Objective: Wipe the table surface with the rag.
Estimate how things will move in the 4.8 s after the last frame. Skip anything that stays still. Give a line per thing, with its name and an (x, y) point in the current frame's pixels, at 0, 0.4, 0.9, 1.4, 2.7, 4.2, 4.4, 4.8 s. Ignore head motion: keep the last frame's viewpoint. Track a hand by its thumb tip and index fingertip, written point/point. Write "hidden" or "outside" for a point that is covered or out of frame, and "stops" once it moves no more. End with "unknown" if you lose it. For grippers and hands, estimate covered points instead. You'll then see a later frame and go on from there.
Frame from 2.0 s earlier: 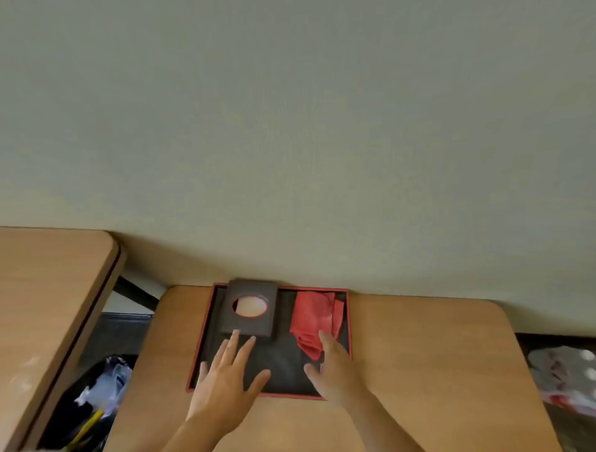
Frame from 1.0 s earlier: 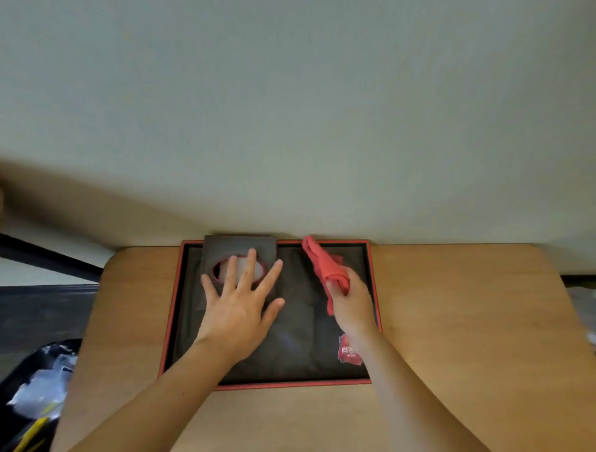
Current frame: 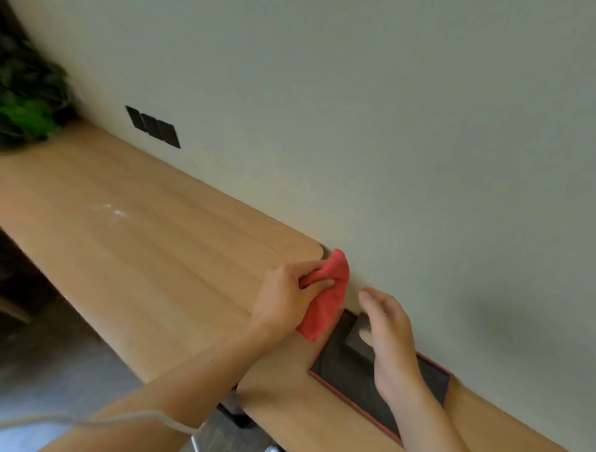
red cloth rag: (325, 294) (214, 322) (108, 290) (88, 231) (168, 187) hidden hidden (46, 223)
left hand: (331, 278)/(333, 258) (230, 378)/(234, 334) (8, 322)/(46, 300) outside/(9, 222) (52, 205)/(54, 193) (48, 201)/(54, 194) stops
right hand: (359, 292)/(356, 288) (222, 313)/(193, 333) (103, 269)/(111, 272) (84, 211)/(91, 213) (149, 187)/(163, 182) unknown

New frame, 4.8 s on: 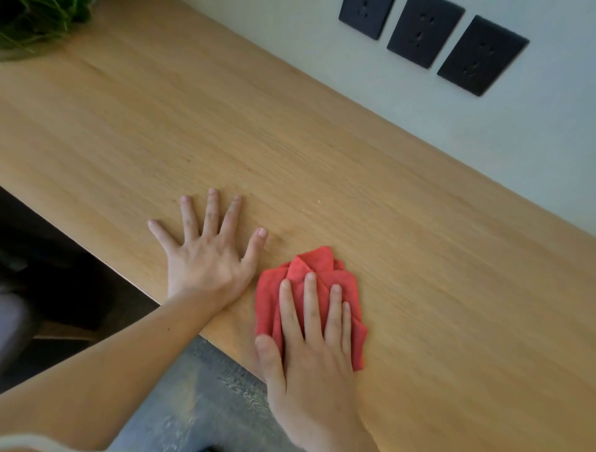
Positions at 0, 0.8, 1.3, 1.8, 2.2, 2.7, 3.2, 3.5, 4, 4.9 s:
red cloth rag: (310, 303) (307, 179) (329, 315) (421, 305) (448, 218) (336, 242) (321, 236) (344, 189) (363, 309) (417, 203)
right hand: (262, 331)/(286, 282) (284, 180)/(295, 155) (300, 343)/(310, 288) (399, 315)/(409, 272) (425, 211)/(443, 193) (301, 258)/(323, 215) (293, 242)/(312, 208) (320, 188)/(340, 165) (328, 317)/(366, 275) (387, 190)/(424, 183)

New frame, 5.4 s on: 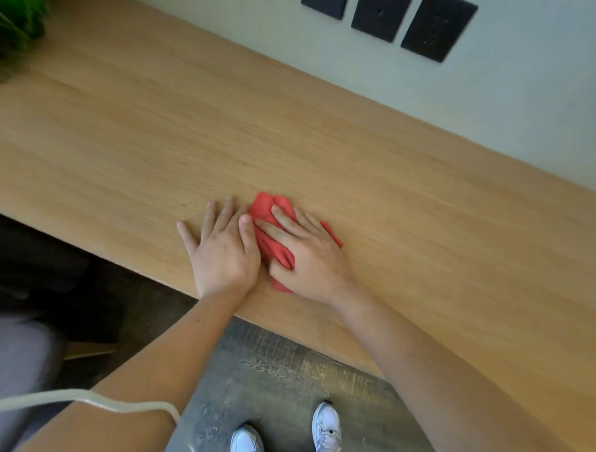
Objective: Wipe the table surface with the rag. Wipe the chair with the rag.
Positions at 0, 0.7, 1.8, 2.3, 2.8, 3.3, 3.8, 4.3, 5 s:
red cloth rag: (284, 237) (267, 370) outside outside outside outside outside outside outside
left hand: (243, 215)/(242, 202) (231, 426)/(199, 351) outside outside outside outside outside outside outside
right hand: (268, 258)/(260, 219) (287, 289)/(205, 320) outside unknown

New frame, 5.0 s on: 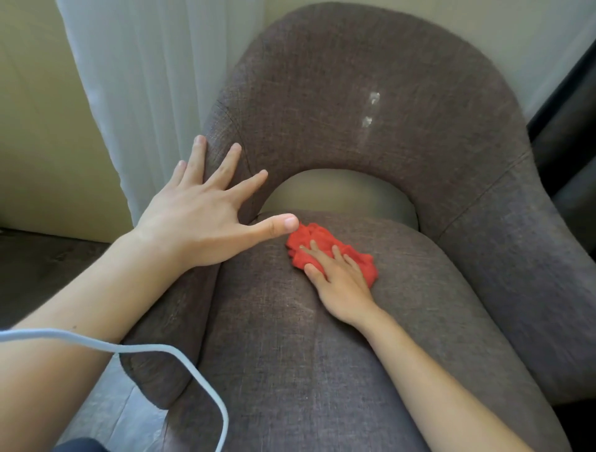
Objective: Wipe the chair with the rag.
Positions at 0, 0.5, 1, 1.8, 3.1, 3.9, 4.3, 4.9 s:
red cloth rag: (328, 253) (323, 361) (382, 258) (416, 220) (395, 74) (464, 60) (377, 116) (440, 88)
left hand: (294, 217)/(270, 164) (291, 210)/(268, 165) (291, 211)/(270, 166) (290, 209)/(268, 165) (316, 131)/(286, 65) (318, 128)/(288, 68) (321, 122)/(288, 64) (318, 120)/(284, 67)
right hand: (306, 265)/(299, 244) (325, 359)/(311, 360) (369, 255)/(365, 244) (430, 210)/(417, 197) (369, 91)/(386, 65) (484, 53)/(481, 42) (359, 129)/(364, 110) (474, 75)/(460, 66)

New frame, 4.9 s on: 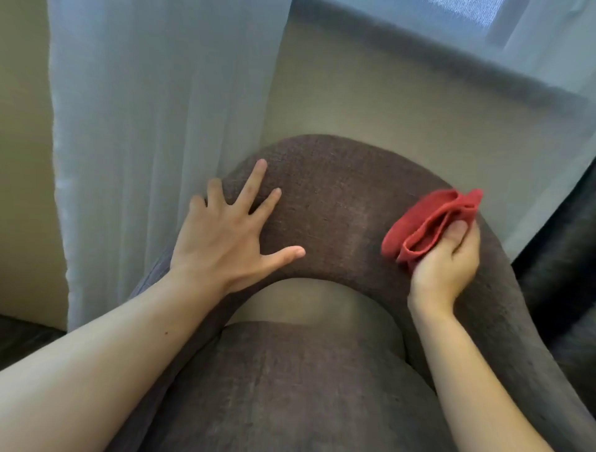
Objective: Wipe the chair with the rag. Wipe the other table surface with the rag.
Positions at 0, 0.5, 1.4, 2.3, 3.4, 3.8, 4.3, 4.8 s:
red cloth rag: (428, 226) (358, 241) (356, 253) hidden hidden hidden hidden hidden
left hand: (303, 246)/(275, 185) (300, 247)/(273, 186) (295, 255)/(269, 196) unknown
right hand: (463, 223)/(447, 210) (339, 249)/(346, 229) (336, 259)/(347, 239) unknown

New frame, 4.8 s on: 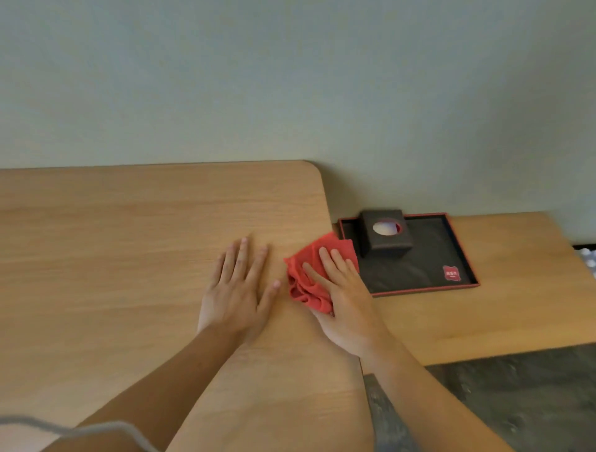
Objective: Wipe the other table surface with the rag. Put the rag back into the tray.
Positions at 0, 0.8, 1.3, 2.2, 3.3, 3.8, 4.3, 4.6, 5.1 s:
red cloth rag: (319, 270) (304, 225) (311, 333) (307, 214) (312, 225) (319, 305) (512, 369) (560, 340) (485, 265)
left hand: (276, 279)/(263, 242) (267, 273)/(263, 244) (261, 272)/(263, 244) (271, 275)/(264, 247) (263, 282)/(262, 248) (265, 286)/(252, 251) (542, 336)/(513, 334) (542, 301)/(543, 299) (476, 261)/(460, 245)
right hand: (306, 300)/(305, 264) (290, 242)/(294, 208) (289, 375)/(283, 328) (287, 227)/(293, 200) (291, 237)/(302, 211) (302, 335)/(305, 293) (536, 340)/(502, 330) (579, 295)/(538, 297) (494, 266)/(483, 257)

